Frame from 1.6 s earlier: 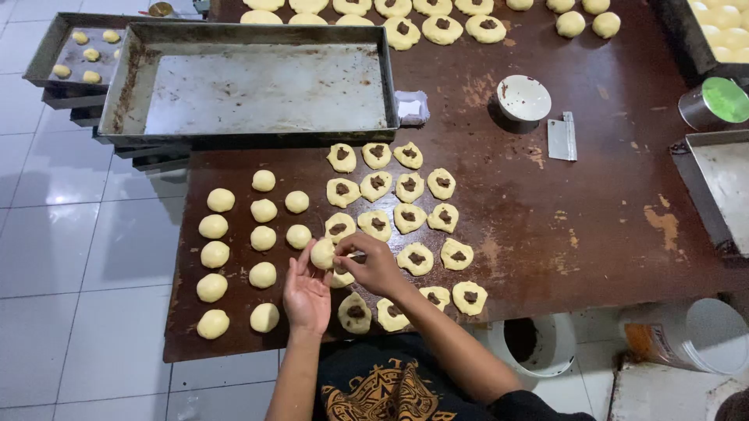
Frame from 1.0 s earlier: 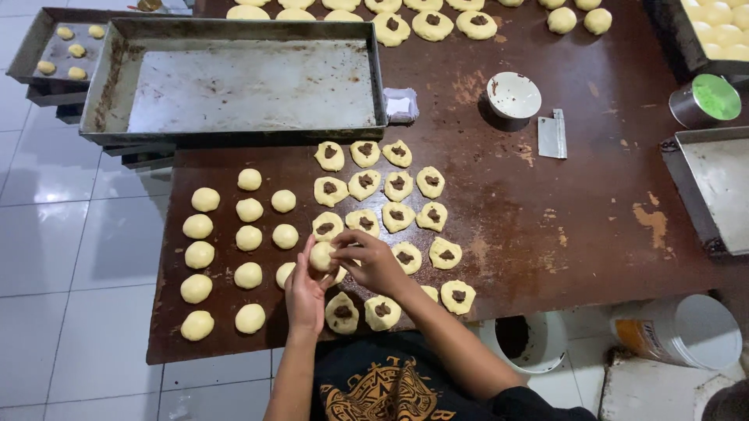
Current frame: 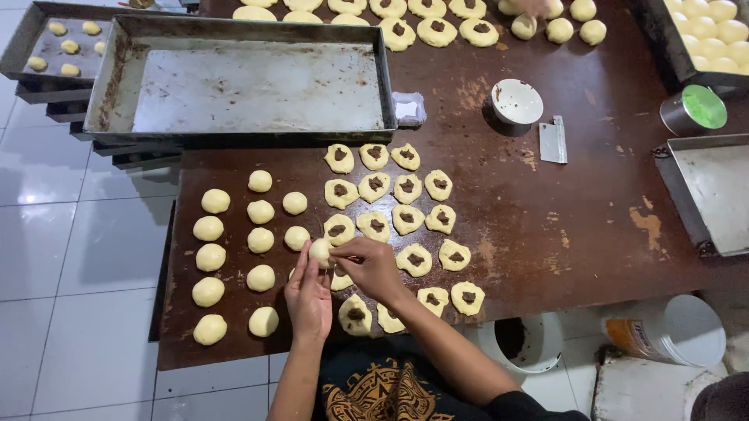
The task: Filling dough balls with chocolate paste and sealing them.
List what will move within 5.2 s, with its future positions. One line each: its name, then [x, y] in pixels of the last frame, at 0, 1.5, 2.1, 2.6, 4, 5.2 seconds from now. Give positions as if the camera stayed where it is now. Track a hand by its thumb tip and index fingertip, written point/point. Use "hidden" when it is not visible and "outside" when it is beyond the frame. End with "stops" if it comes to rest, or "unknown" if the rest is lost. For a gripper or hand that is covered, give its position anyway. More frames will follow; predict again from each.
chocolate-filled dough ball: [321, 251] [336, 259] [338, 258] [327, 249] [305, 167] [305, 167]
dough piece with chocolate filling: [355, 315] [355, 315] [355, 315] [355, 315] [355, 315] [378, 305]
left hand: [314, 260]/[306, 240] [318, 266]/[321, 254] [325, 260]/[323, 247] [314, 249]/[315, 237] [292, 270]/[304, 263] [335, 313]/[342, 307]
right hand: [335, 258]/[331, 246] [350, 262]/[344, 253] [345, 262]/[344, 255] [338, 254]/[340, 244] [363, 258]/[360, 259] [373, 313]/[369, 287]

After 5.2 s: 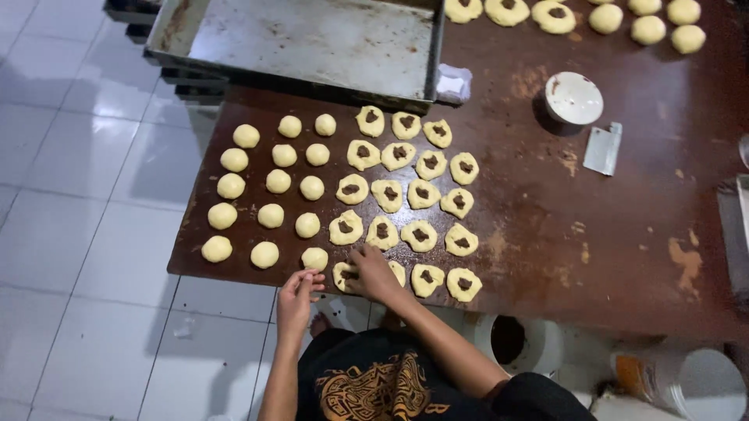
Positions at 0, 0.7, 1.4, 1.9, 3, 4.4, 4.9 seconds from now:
dough piece with chocolate filling: [344, 277] [307, 293] [293, 277] [319, 280] [317, 255] [283, 232] [281, 230]
left hand: [309, 276]/[319, 273] [313, 290]/[322, 287] [309, 265]/[327, 244] [319, 249]/[320, 233] [303, 230]/[334, 226] [299, 230]/[308, 212] [313, 241]/[312, 218]
right hand: [350, 287]/[352, 263] [332, 293]/[335, 282] [330, 262]/[339, 252] [340, 270]/[334, 251] [343, 251]/[338, 249] [328, 238]/[329, 233] [328, 236]/[329, 228]

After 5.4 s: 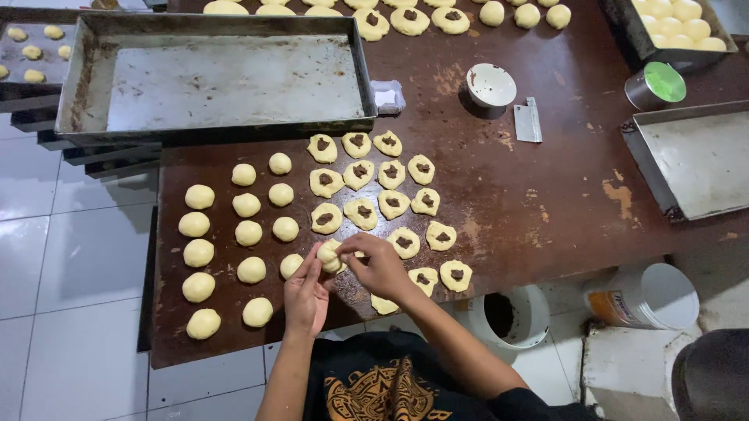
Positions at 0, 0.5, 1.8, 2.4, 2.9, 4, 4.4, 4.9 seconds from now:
dough piece with chocolate filling: [330, 256] [328, 252] [335, 257] [330, 261] [329, 276] [366, 292] [362, 292] [351, 287]
dough piece with chocolate filling: [337, 254] [337, 254] [337, 254] [337, 254] [337, 254] [337, 254] [332, 264] [329, 269]
left hand: [318, 262]/[317, 243] [321, 261]/[318, 238] [322, 260]/[324, 245] [317, 258]/[323, 246] [333, 273]/[330, 257] [374, 300]/[346, 289] [367, 307]/[346, 293] [306, 284]/[298, 285]
right hand: [345, 255]/[338, 250] [342, 257]/[336, 256] [343, 264]/[341, 260] [339, 267]/[336, 263] [343, 284]/[352, 272] [373, 250]/[368, 248] [328, 267]/[335, 261] [334, 278]/[334, 256]

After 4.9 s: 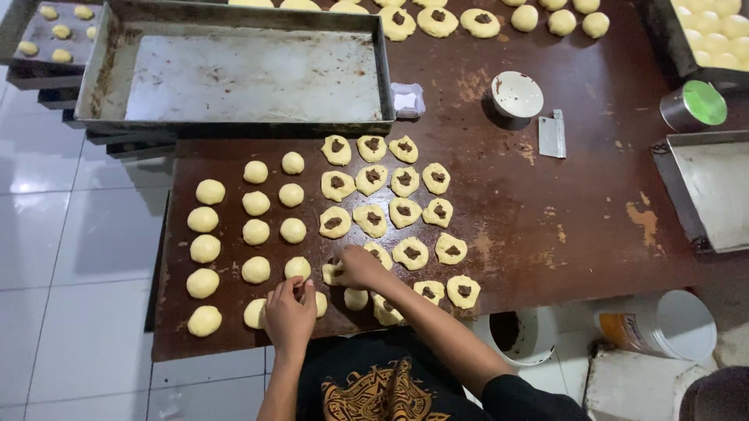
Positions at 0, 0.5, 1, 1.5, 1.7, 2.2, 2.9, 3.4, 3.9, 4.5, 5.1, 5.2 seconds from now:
dough piece with chocolate filling: [334, 272] [333, 262] [338, 251] [334, 250] [335, 267] [327, 257] [333, 257] [333, 262] [330, 270] [331, 264] stops
left hand: [310, 286]/[301, 285] [304, 253]/[332, 248] [320, 247]/[319, 230] [320, 251]/[320, 233] [317, 265]/[327, 245] [297, 254]/[314, 260] [296, 251]/[330, 236] [320, 259]/[326, 242] [295, 255]/[329, 250] [295, 250]/[332, 241] [291, 255]/[322, 244] [303, 258]/[329, 243]
right hand: [339, 280]/[340, 258] [337, 265]/[335, 246] [348, 243]/[349, 234] [344, 264]/[344, 259] [344, 261]/[345, 255] [344, 265]/[337, 250] [341, 260]/[339, 255] [341, 264]/[341, 260] [344, 275]/[340, 269] [344, 269]/[340, 264] [346, 264]/[340, 262] [341, 268]/[343, 262]

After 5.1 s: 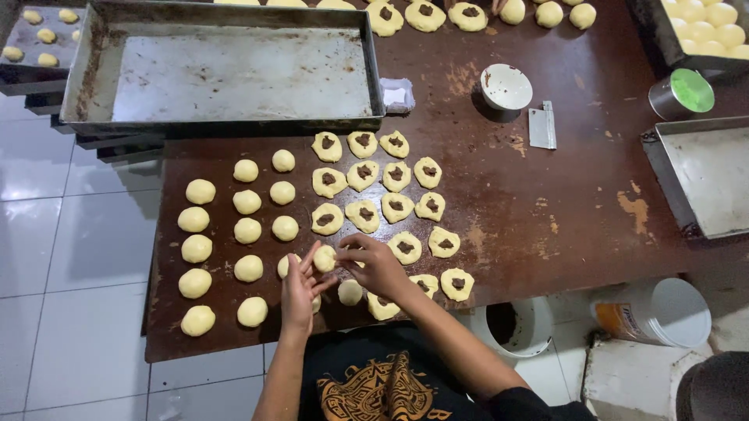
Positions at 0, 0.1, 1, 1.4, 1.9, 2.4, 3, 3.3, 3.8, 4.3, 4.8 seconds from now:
left hand: [286, 253]/[318, 242] [299, 256]/[325, 240] [284, 260]/[315, 247] [292, 260]/[317, 243] [291, 262]/[318, 245] [294, 263]/[321, 242] [292, 264]/[320, 246] [284, 265]/[314, 245] [292, 261]/[310, 246] [310, 262]/[315, 247] [317, 267]/[312, 245]
right hand: [342, 261]/[336, 260] [337, 265]/[339, 260] [339, 270]/[335, 261] [337, 265]/[337, 261] [340, 262]/[337, 256] [341, 260]/[340, 248] [339, 265]/[336, 254] [337, 262]/[333, 258] [335, 268]/[328, 261] [333, 268]/[333, 264] [322, 278]/[319, 238]

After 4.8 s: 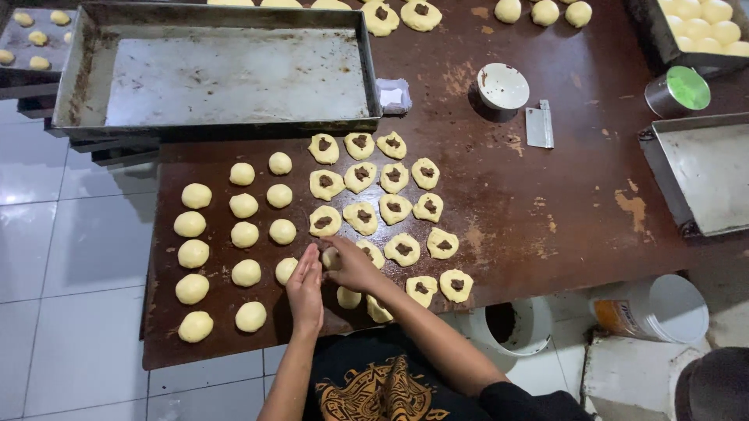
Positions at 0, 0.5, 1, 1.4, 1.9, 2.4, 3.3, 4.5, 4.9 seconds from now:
dough piece with chocolate filling: [324, 221] [324, 221] [324, 221] [327, 220] [326, 228] [331, 241] [314, 247] [314, 248] [309, 242]
left hand: [317, 266]/[312, 245] [319, 272]/[317, 247] [338, 279]/[333, 253] [345, 279]/[334, 249] [294, 283]/[294, 266] [326, 250]/[327, 224] [299, 247]/[307, 236] [285, 243]/[315, 217] [276, 240]/[313, 224]
right hand: [323, 278]/[319, 238] [335, 279]/[330, 250] [346, 258]/[344, 227] [339, 222]/[337, 207] [336, 232]/[331, 218] [334, 243]/[337, 234] [323, 251]/[323, 247] [326, 250]/[322, 228] [329, 246]/[323, 240]

